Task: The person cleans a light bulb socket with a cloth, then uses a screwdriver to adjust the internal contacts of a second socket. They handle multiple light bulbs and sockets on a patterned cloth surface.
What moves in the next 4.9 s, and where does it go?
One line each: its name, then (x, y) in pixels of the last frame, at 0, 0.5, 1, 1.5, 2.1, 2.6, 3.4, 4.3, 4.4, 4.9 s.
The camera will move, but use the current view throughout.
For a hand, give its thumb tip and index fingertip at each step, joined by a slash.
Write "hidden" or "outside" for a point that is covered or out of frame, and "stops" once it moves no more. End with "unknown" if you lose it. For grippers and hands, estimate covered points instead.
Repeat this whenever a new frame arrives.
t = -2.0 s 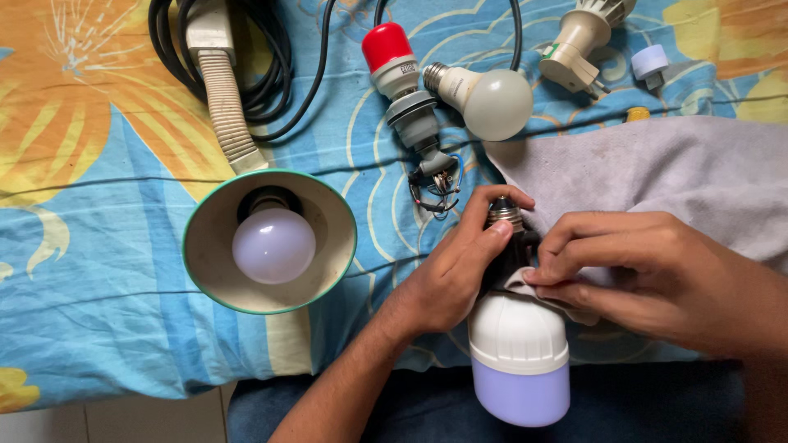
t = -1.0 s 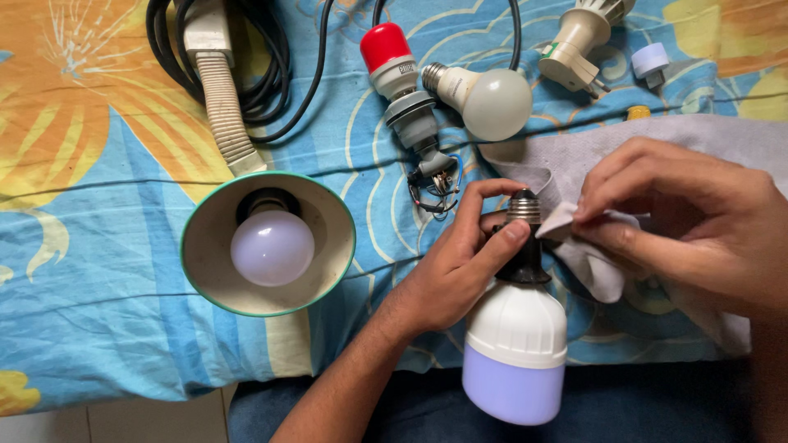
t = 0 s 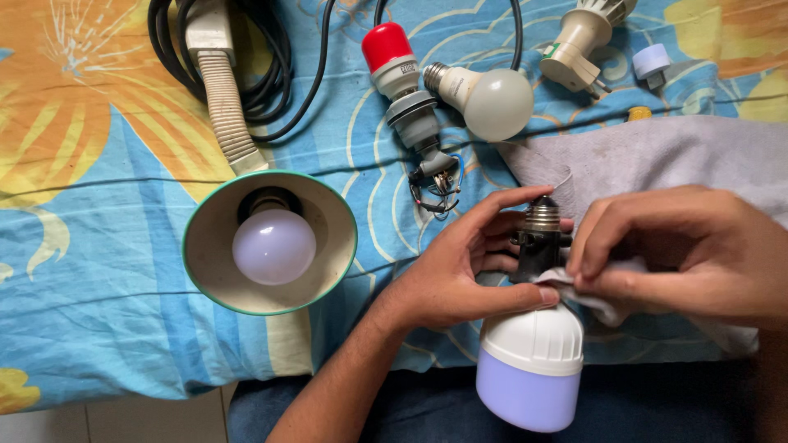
large lavender and white LED bulb: (529, 364) (534, 372) (516, 369) (517, 367) (515, 368) (511, 365) (515, 362) (521, 370) stops
black socket adapter: (539, 246) (546, 254) (508, 252) (505, 253) (509, 259) (505, 258) (504, 256) (506, 266) (508, 269) (498, 265)
light gray cloth: (659, 172) (662, 176) (637, 167) (658, 185) stops
left hand: (545, 310)/(550, 190) (551, 315)/(555, 197) (546, 325)/(546, 204) (497, 234)/(523, 216) (498, 239)/(523, 222) (500, 236)/(523, 218) (507, 231)/(522, 211) (516, 238)/(522, 219) (520, 240)/(525, 221) (525, 242)/(515, 221)
right hand: (590, 288)/(585, 273) (599, 306)/(587, 298) (597, 246)/(603, 230) (536, 288)/(537, 266) (569, 307)/(558, 298) (547, 311)/(541, 295) (545, 307)/(527, 275) (555, 322)/(532, 297) (567, 320)/(543, 301) (544, 316)/(517, 295)

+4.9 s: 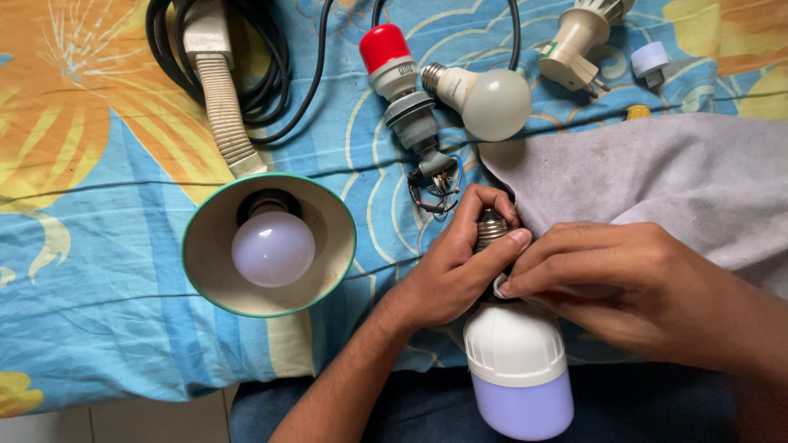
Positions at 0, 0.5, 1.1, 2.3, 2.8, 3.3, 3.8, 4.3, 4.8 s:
large lavender and white LED bulb: (517, 370) (522, 373) (517, 373) (502, 370) stops
light gray cloth: (653, 182) (653, 179) (666, 174) (663, 180) (664, 177) (662, 175) stops
right hand: (542, 313)/(515, 292) (566, 309)/(536, 286) (586, 306)/(545, 289) (560, 332)/(537, 320) (542, 322)/(520, 305) (544, 319)/(521, 306) (545, 300)/(527, 282) (550, 301)/(523, 288) (566, 304)/(549, 296)

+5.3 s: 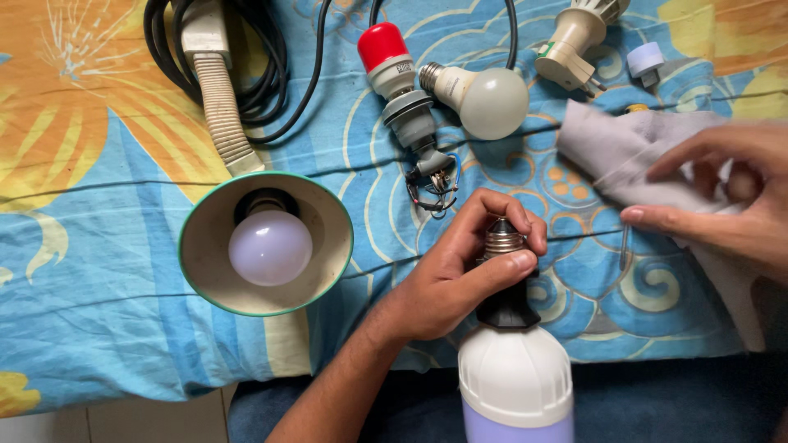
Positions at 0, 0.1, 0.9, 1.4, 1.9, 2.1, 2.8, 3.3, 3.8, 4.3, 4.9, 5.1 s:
large lavender and white LED bulb: (517, 394) (536, 396) (695, 244) (643, 159) (603, 170) (606, 180) (602, 173) (608, 184) (603, 177) (597, 175) (597, 165) (599, 163)
black socket adapter: (506, 285) (509, 286) (526, 256) (513, 241) (502, 247) (498, 254) (495, 248) (495, 251) (493, 248) stops
light gray cloth: (653, 166) (669, 178) outside stops
left hand: (525, 265)/(518, 237) (525, 265)/(512, 231) (532, 283)/(476, 252) (559, 267)/(537, 196) (544, 260)/(529, 222) (544, 273)/(543, 232) (544, 267)/(533, 229) (544, 273)/(539, 222) (546, 272)/(544, 222) (547, 267)/(549, 218) (543, 268)/(548, 220) (549, 265)/(552, 217)
right hand: (629, 222)/(653, 171) (647, 216)/(679, 135) (723, 186)/(685, 104) (664, 196)/(678, 70) (591, 212)/(644, 91) (600, 243)/(642, 84) (632, 233)/(648, 93) (631, 243)/(644, 103) (682, 227)/(662, 91) (654, 218)/(660, 91) (705, 202)/(668, 93) (618, 239)/(673, 87)

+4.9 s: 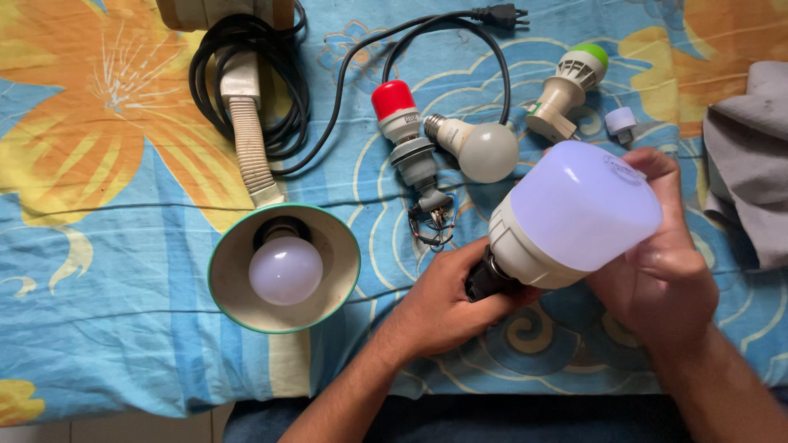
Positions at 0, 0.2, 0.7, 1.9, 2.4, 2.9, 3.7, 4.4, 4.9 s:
large lavender and white LED bulb: (571, 215) (573, 213) (590, 213) (538, 186) (591, 153) (564, 131) (598, 149) (695, 105) (651, 89)
black socket adapter: (486, 279) (488, 280) (488, 280) (498, 271) (517, 236) (503, 215) (504, 220) (511, 223) (525, 238)
left hand: (527, 302)/(532, 261) (532, 300)/(535, 257) (531, 306)/(537, 265) (540, 282)/(535, 230) (530, 253)/(518, 194) (522, 228)/(517, 179) (533, 236)/(518, 185) (525, 249)/(528, 193) (528, 264)/(556, 192)
right hand: (653, 250)/(626, 160) (587, 277)/(628, 156) (599, 273)/(589, 206) (506, 251)/(563, 91) (587, 220)/(601, 142) (540, 212)/(552, 151) (585, 207)/(574, 151) (745, 139)/(686, 88) (636, 128)/(671, 47)

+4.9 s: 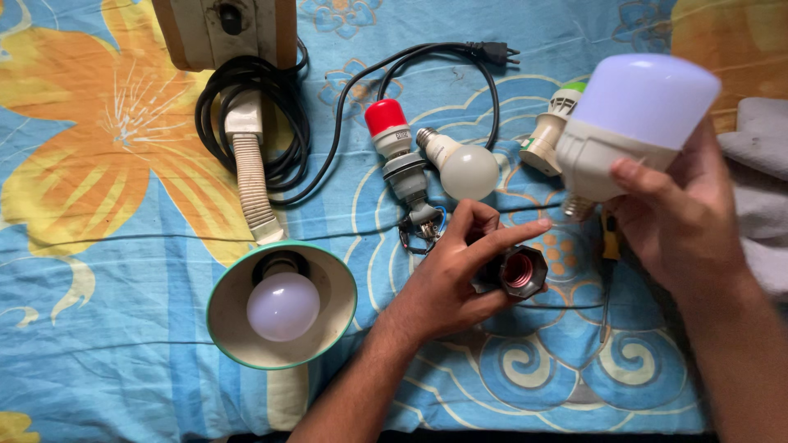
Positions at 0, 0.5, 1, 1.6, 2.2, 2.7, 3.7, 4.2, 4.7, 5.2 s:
large lavender and white LED bulb: (630, 129) (564, 150) (564, 119) (631, 105) stops
black socket adapter: (517, 271) (523, 274) (529, 270) (533, 244) (507, 186) stops
small green-topped bulb: (568, 100) (568, 100) (568, 100) (568, 100) (626, 59) (522, 179) (573, 251) stops
beige plug-in bulb socket: (543, 145) (543, 145) (543, 145) (543, 145) (621, 123) (542, 243) (513, 276) (515, 277) (513, 274) (514, 270)
left hand: (522, 296)/(546, 225) (520, 295)/(519, 238) (529, 292)/(514, 242) (526, 272)/(528, 218) (516, 245)/(511, 212) (548, 304)/(503, 198) (541, 299)/(530, 229) (549, 305)/(540, 237) (547, 316)/(541, 224) (546, 307)/(538, 225)
right hand: (618, 165)/(646, 91) (563, 177)/(616, 106) (558, 191)/(623, 102) (598, 159)/(619, 113) (624, 157)/(657, 122) (573, 278)/(574, 241) (526, 270)/(544, 234) (530, 264)/(542, 231) (544, 273)/(562, 224) (561, 287)/(561, 189)

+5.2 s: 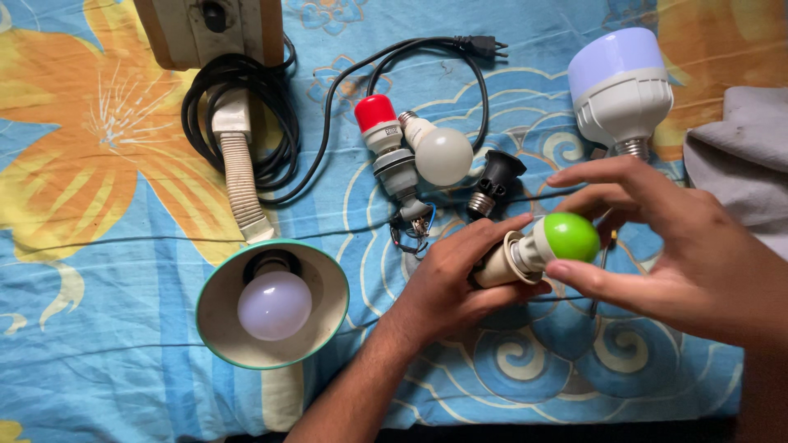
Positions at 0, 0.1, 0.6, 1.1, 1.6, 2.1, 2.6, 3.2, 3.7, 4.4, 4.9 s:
small green-topped bulb: (561, 240) (563, 241) (553, 239) (549, 240) (556, 233) (573, 246) (617, 177) (523, 70) stops
beige plug-in bulb socket: (506, 262) (506, 261) (503, 254) (500, 251) (501, 250) (499, 250) (508, 252) (523, 267) (519, 275) (514, 271) (501, 273)
yellow-handled screwdriver: (609, 236) (609, 236) (609, 236) (609, 236) (609, 236) (609, 236) (609, 236) (609, 236) (615, 211) hidden (569, 226)
left hand: (539, 299)/(531, 216) (540, 297)/(533, 214) (534, 289)/(528, 207) (523, 286)/(522, 199) (524, 284)/(523, 198) (527, 283)/(521, 198) (508, 285)/(527, 210) (520, 290)/(543, 239) (528, 296)/(527, 249) (525, 286)/(509, 248) (534, 281)/(517, 248)
right hand: (554, 278)/(553, 178) (571, 286)/(557, 194) (567, 286)/(558, 195) (561, 286)/(548, 196) (548, 275)/(540, 175) (542, 250)/(538, 202) (616, 158)/(621, 153) (606, 207)/(650, 189) (612, 221)/(642, 187) (594, 266)/(620, 190) (569, 260)/(576, 207)

